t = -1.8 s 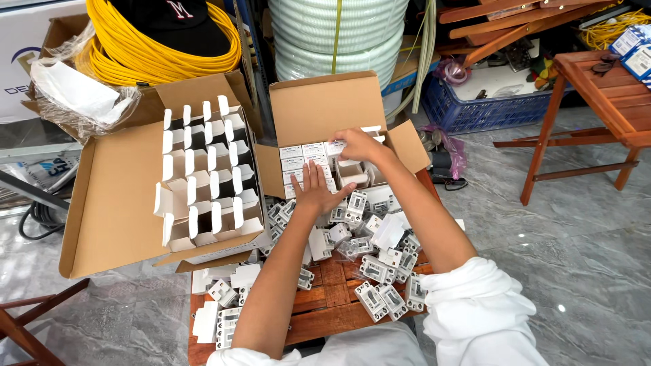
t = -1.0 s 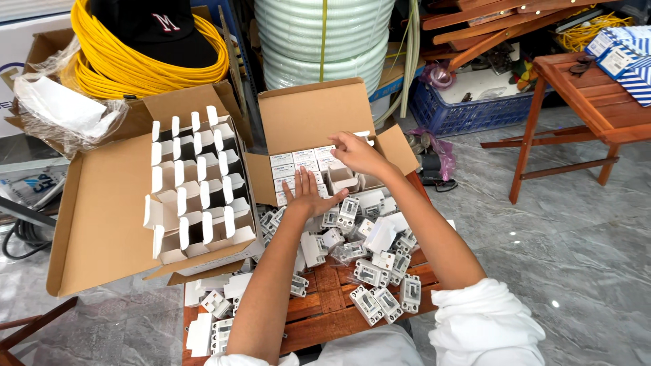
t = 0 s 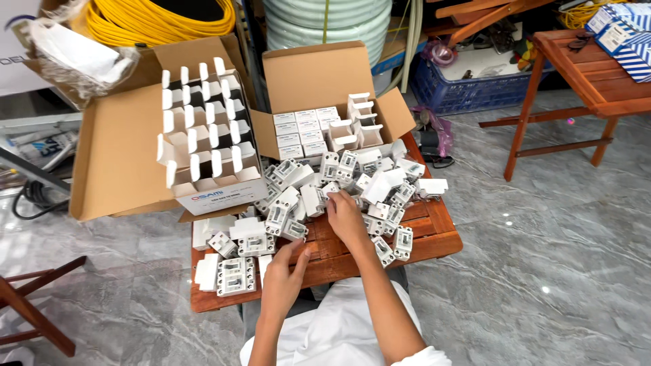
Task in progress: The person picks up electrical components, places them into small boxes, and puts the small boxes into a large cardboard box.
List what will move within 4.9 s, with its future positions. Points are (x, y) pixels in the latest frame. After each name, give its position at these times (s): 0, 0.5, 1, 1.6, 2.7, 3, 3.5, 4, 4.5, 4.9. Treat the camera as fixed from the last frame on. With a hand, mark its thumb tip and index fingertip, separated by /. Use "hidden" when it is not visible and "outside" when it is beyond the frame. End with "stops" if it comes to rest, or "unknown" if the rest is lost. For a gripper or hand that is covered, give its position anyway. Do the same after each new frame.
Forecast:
left hand: (308, 252)/(303, 241) (313, 250)/(314, 240) (292, 202)/(304, 192) (297, 199)/(313, 183) (298, 201)/(308, 182) (295, 204)/(307, 189) (289, 202)/(303, 187) (286, 203)/(304, 196) (284, 198)/(305, 191) (284, 200)/(300, 186)
right hand: (327, 200)/(327, 194) (321, 200)/(320, 204) (325, 198)/(325, 197) (335, 210)/(324, 201) (329, 209)/(322, 197) (327, 209)/(320, 195) (321, 207)/(314, 197) (319, 207)/(310, 199) (321, 208)/(312, 197) (322, 207)/(311, 194)

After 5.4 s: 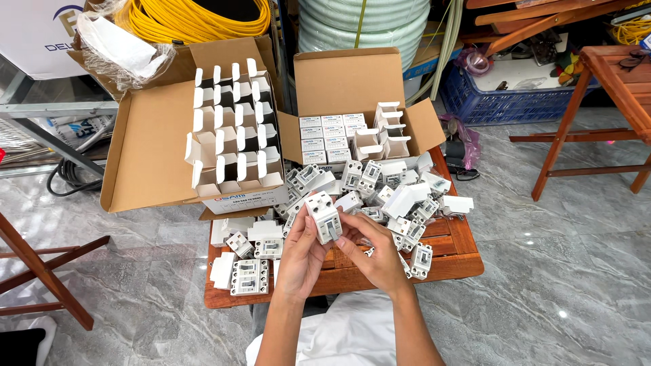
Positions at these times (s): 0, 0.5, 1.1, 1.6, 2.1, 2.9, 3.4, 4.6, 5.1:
white circuit breaker: (323, 217) (332, 227) (334, 227) (331, 228) (330, 228) (334, 228) (331, 226) (331, 223) (333, 221)
left hand: (308, 217)/(314, 196) (315, 222)/(325, 205) (316, 222)/(331, 206) (315, 222)/(331, 208) (313, 223)/(328, 210) (317, 223)/(331, 209) (315, 222)/(327, 208) (317, 229)/(316, 204) (320, 231)/(314, 204)
right hand: (336, 239)/(333, 216) (329, 249)/(337, 210) (352, 225)/(339, 214) (349, 229)/(340, 212) (342, 235)/(337, 212) (337, 250)/(333, 235) (341, 245)/(341, 219) (354, 229)/(350, 220) (356, 227)/(350, 218)

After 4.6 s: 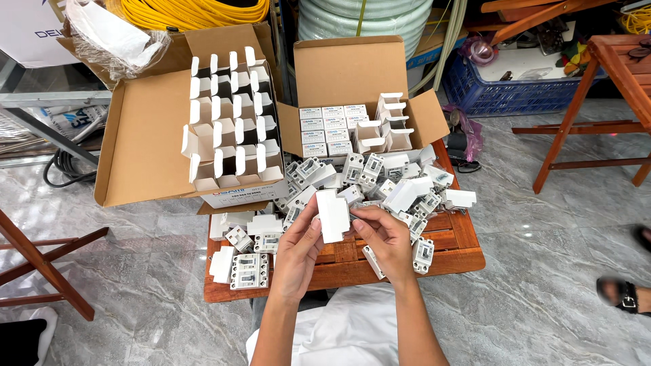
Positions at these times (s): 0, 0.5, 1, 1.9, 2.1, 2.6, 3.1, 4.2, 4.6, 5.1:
white circuit breaker: (333, 216) (334, 214) (337, 214) (343, 210) (343, 209) (339, 214) (339, 214) (343, 214) (347, 215) (349, 219)
left hand: (319, 222)/(317, 197) (322, 225)/(316, 196) (327, 229)/(317, 197) (352, 244)/(326, 191) (352, 241)/(326, 192) (346, 239)/(315, 195) (333, 240)/(326, 199) (344, 239)/(329, 199) (342, 241)/(342, 203) (345, 243)/(331, 199)
right hand: (356, 223)/(352, 213) (358, 220)/(352, 211) (359, 218)/(354, 209) (363, 217)/(361, 196) (361, 220)/(360, 198) (362, 221)/(352, 199) (358, 224)/(347, 199) (361, 228)/(350, 201) (360, 228)/(347, 201) (368, 219)/(347, 216)

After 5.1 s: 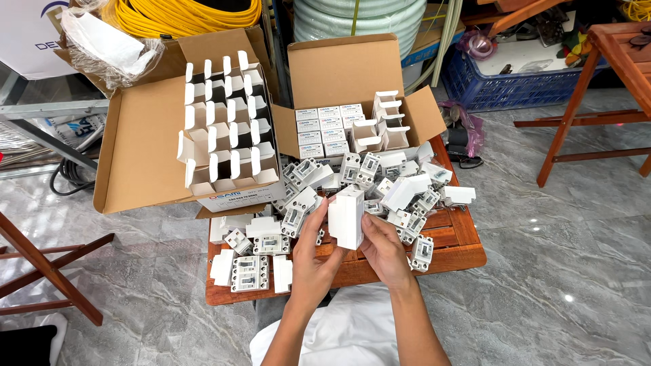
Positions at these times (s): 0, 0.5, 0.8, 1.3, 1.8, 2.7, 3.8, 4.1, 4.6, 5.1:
left hand: (342, 242)/(326, 199) (353, 244)/(335, 203) (354, 244)/(328, 201) (352, 246)/(327, 201) (344, 239)/(330, 204) (329, 240)/(329, 209) (335, 234)/(323, 203) (335, 234)/(325, 212) (336, 237)/(340, 210) (341, 242)/(334, 201)
right hand: (365, 218)/(344, 215) (366, 215)/(360, 196) (364, 219)/(357, 196) (364, 221)/(357, 195) (357, 225)/(356, 195) (350, 230)/(344, 205) (350, 233)/(351, 203) (353, 227)/(353, 198) (364, 216)/(353, 200) (355, 219)/(337, 210)

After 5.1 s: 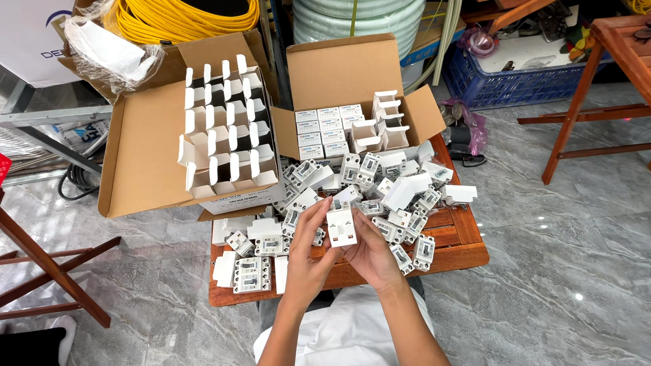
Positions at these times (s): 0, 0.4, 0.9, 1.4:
left hand: (339, 242)/(331, 201) (343, 247)/(332, 202) (353, 251)/(327, 201) (341, 249)/(331, 203)
right hand: (354, 218)/(336, 210) (357, 218)/(336, 207) (355, 219)/(337, 197) (358, 220)/(345, 199)

